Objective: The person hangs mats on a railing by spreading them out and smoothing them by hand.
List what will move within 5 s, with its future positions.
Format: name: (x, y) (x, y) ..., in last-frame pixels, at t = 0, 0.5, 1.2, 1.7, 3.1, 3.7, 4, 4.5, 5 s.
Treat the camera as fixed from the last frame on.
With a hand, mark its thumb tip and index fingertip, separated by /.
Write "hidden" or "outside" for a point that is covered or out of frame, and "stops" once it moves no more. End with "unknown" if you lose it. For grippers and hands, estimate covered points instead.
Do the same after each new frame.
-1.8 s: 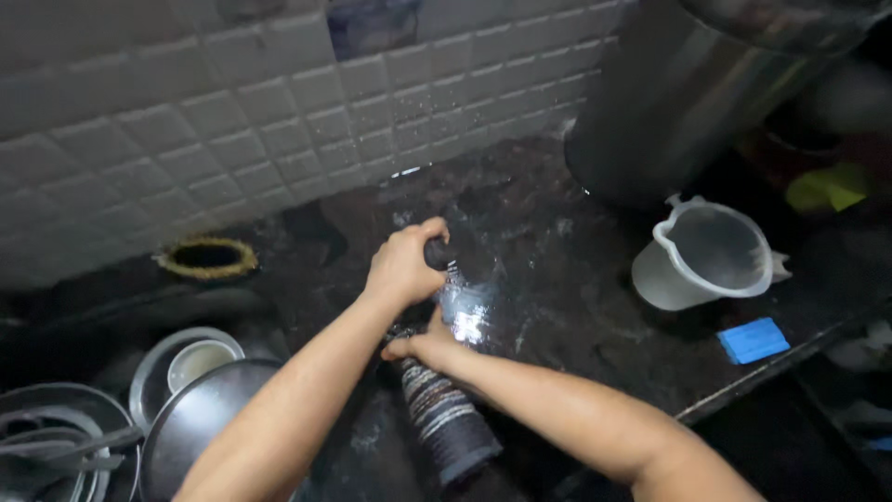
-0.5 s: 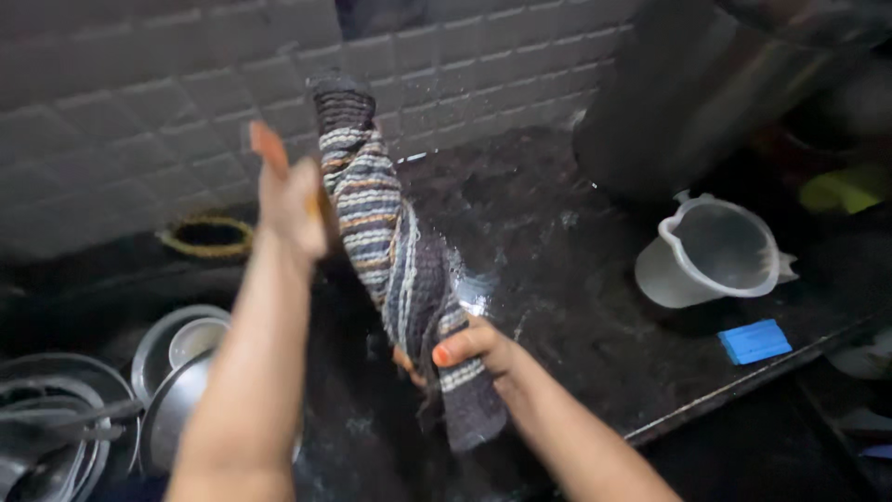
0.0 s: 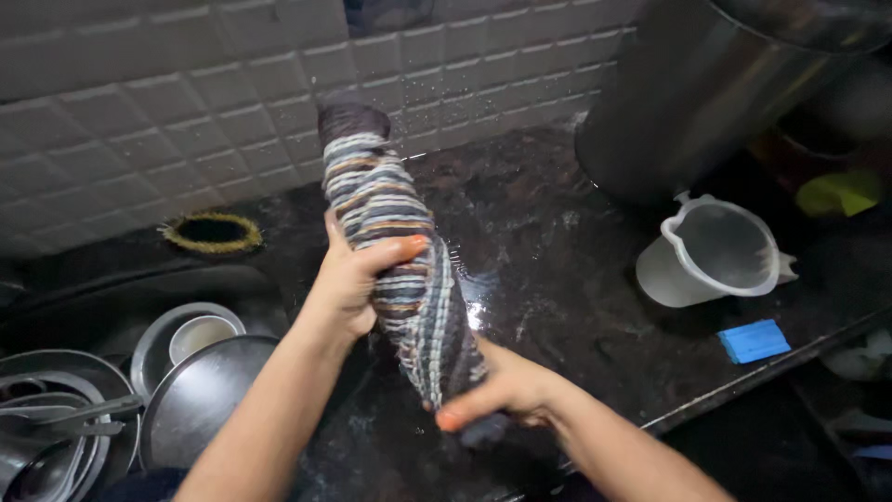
brown-bordered striped shaggy mat: (397, 265) (361, 155) (370, 173) (409, 136) (526, 123) (485, 142) (390, 219) (280, 424) outside
left hand: (408, 252)/(364, 203) (388, 168)/(293, 147) (429, 242)/(427, 225) (440, 183)/(407, 164) (439, 238)/(409, 219) (256, 302)/(237, 294) (323, 277)/(340, 217) (205, 467)/(261, 373) outside
right hand: (453, 423)/(418, 356) (386, 274)/(433, 210) (430, 375)/(423, 318) (398, 249)/(433, 211) (541, 214)/(528, 206) (511, 260)/(508, 232) (446, 351)/(484, 265) (418, 482)/(361, 399) outside

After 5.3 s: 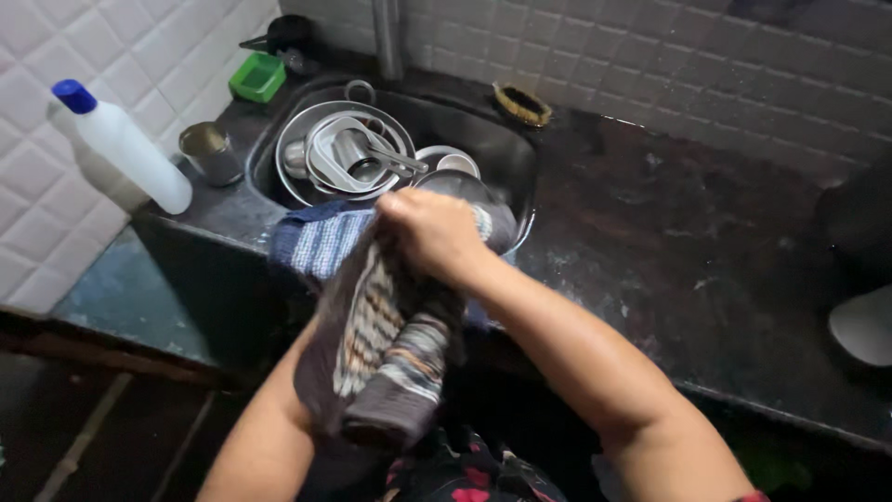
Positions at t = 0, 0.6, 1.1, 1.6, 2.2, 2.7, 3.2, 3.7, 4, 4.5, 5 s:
brown-bordered striped shaggy mat: (390, 328) (427, 289) (353, 290) (149, 411) outside outside outside outside outside outside outside
left hand: (336, 241)/(409, 238) (388, 250)/(326, 191) (207, 278)/(244, 258) outside outside outside outside outside outside outside outside
right hand: (396, 225)/(381, 207) (378, 152)/(385, 155) (323, 181)/(317, 171) (149, 364)/(103, 346) outside outside outside outside outside outside outside

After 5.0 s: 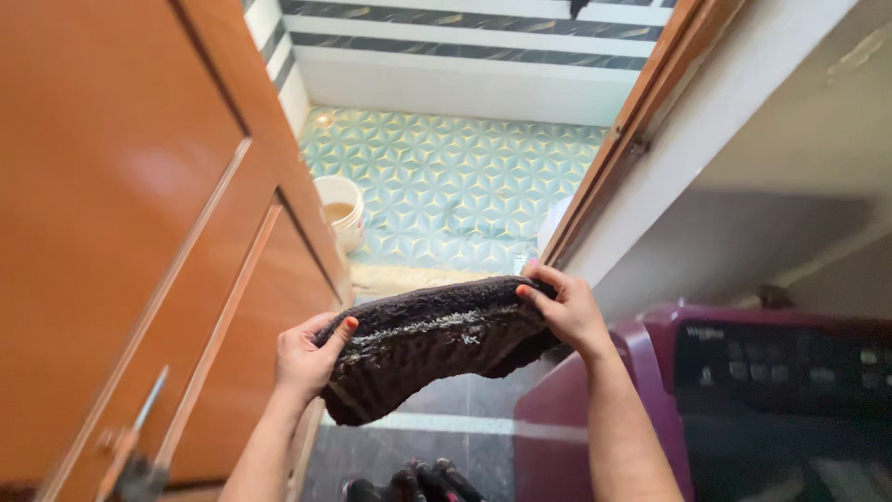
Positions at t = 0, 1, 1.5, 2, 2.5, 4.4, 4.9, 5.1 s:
brown-bordered striped shaggy mat: (439, 342) (433, 47) outside outside outside hidden hidden hidden
left hand: (354, 318)/(350, 316) (403, 22)/(398, 22) outside outside outside unknown
right hand: (521, 289)/(525, 285) (495, 19)/(500, 22) outside outside outside outside outside unknown

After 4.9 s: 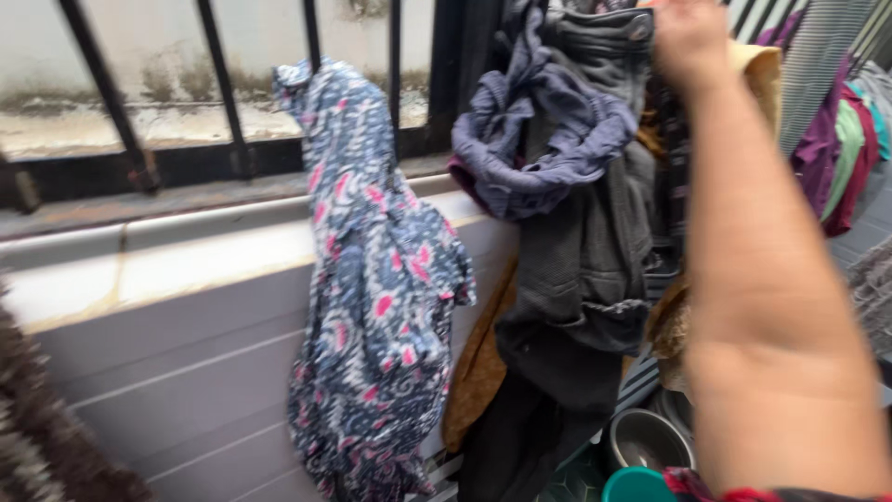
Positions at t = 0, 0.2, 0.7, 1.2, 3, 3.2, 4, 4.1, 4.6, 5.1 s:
blue and pink floral garment: (374, 286) (374, 286) (374, 286) (374, 286) hidden (447, 331) stops
dark grey cloth with pink and white checks: (675, 167) (624, 182) stops

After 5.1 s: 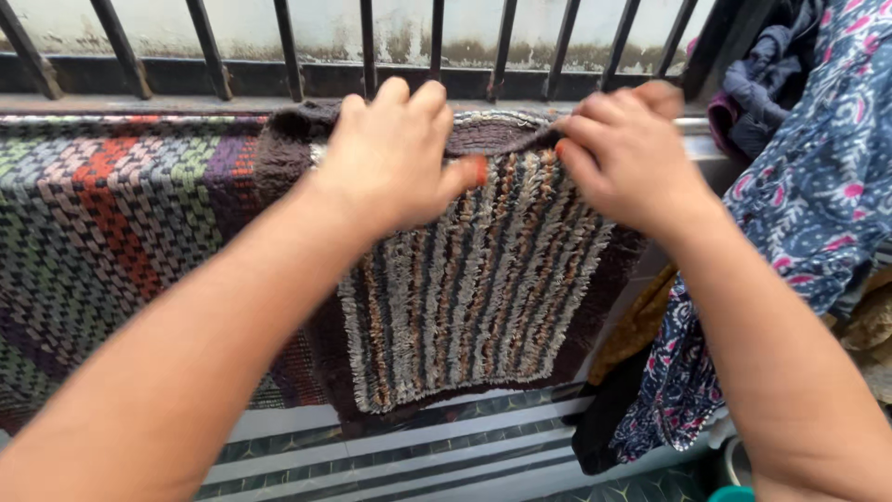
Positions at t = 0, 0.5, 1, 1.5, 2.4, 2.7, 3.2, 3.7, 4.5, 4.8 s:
brown-bordered striped shaggy mat: (460, 265) (457, 270) (458, 272) (457, 265) (459, 274) (449, 281) (457, 277) (454, 280) (459, 271) (458, 259)
left hand: (485, 174)/(423, 137) (519, 199)/(463, 137) (456, 201)/(426, 130) (459, 196)/(391, 138) (540, 204)/(467, 151) (543, 216)/(466, 142) (561, 204)/(510, 141) (594, 222)/(499, 163) (582, 199)/(513, 140) (433, 178)/(372, 152)
right hand: (563, 149)/(560, 132) (551, 148)/(545, 128) (557, 157)/(562, 115) (570, 150)/(579, 129) (597, 148)/(605, 134) (568, 156)/(567, 133) (571, 157)/(561, 144) (590, 140)/(583, 129) (580, 141)/(581, 138) (491, 149)/(484, 135)

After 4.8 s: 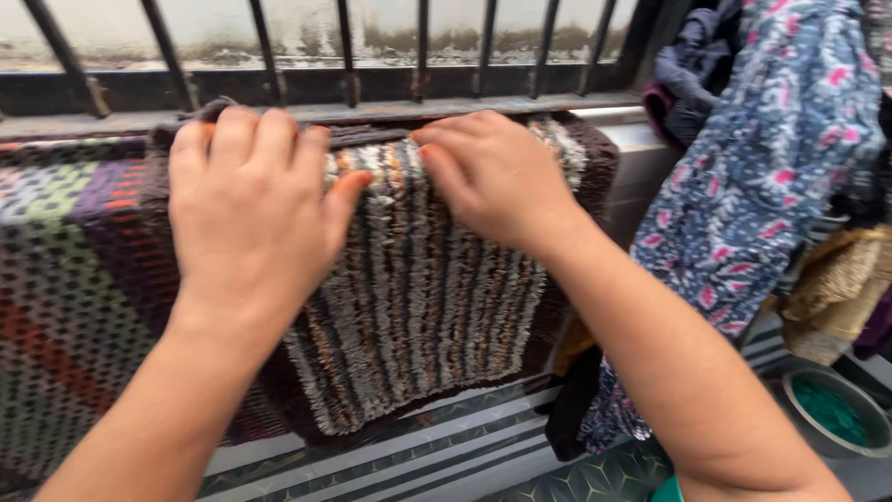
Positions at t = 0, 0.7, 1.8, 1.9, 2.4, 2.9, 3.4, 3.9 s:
left hand: (368, 187)/(297, 163) (335, 207)/(260, 133) (377, 181)/(302, 135) (376, 191)/(297, 138) (385, 202)/(278, 172) (468, 227)/(395, 137) (291, 209)/(192, 145) (279, 171)/(200, 138)
right hand: (428, 151)/(421, 136) (333, 190)/(355, 132) (484, 137)/(495, 139) (485, 139)/(494, 138) (493, 138)/(510, 138) (418, 161)/(451, 137) (511, 180)/(517, 132) (514, 137)/(520, 124)

